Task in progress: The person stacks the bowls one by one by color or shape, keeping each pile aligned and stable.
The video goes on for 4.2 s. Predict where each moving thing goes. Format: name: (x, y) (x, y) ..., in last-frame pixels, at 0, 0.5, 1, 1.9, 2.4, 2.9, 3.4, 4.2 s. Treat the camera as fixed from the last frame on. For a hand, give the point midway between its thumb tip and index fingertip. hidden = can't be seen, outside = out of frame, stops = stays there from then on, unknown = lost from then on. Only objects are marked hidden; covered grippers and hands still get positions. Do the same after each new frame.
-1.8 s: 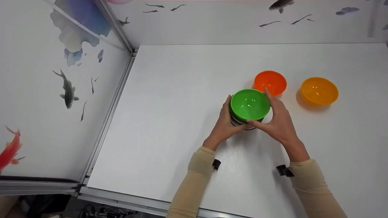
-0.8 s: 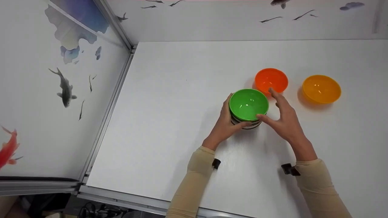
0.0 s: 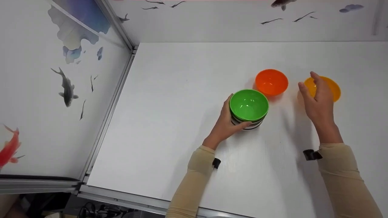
yellow bowl: (323, 91) (323, 91) (323, 91) (320, 90) (320, 90) (321, 90) (319, 90) (317, 85)
right hand: (308, 78) (318, 77) (321, 81) (324, 88) (326, 90) (328, 90) (326, 90) (323, 86)

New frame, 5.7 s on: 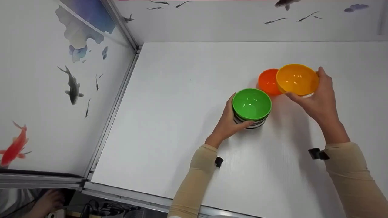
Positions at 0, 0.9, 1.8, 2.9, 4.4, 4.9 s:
yellow bowl: (298, 81) (279, 82) (263, 93) (254, 101) stops
right hand: (305, 81) (287, 83) (270, 94) (261, 102) (260, 103) (262, 99)

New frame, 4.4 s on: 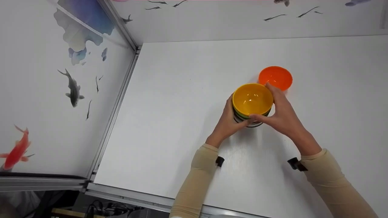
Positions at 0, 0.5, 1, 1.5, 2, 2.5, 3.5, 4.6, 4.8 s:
orange bowl: (276, 79) (276, 79) (276, 79) (276, 79) (276, 79) (276, 79) (275, 79) (281, 72) (281, 70)
right hand: (260, 101) (262, 97) (274, 85) (282, 81) (286, 75) (283, 78) (282, 83) (282, 76) (283, 74)

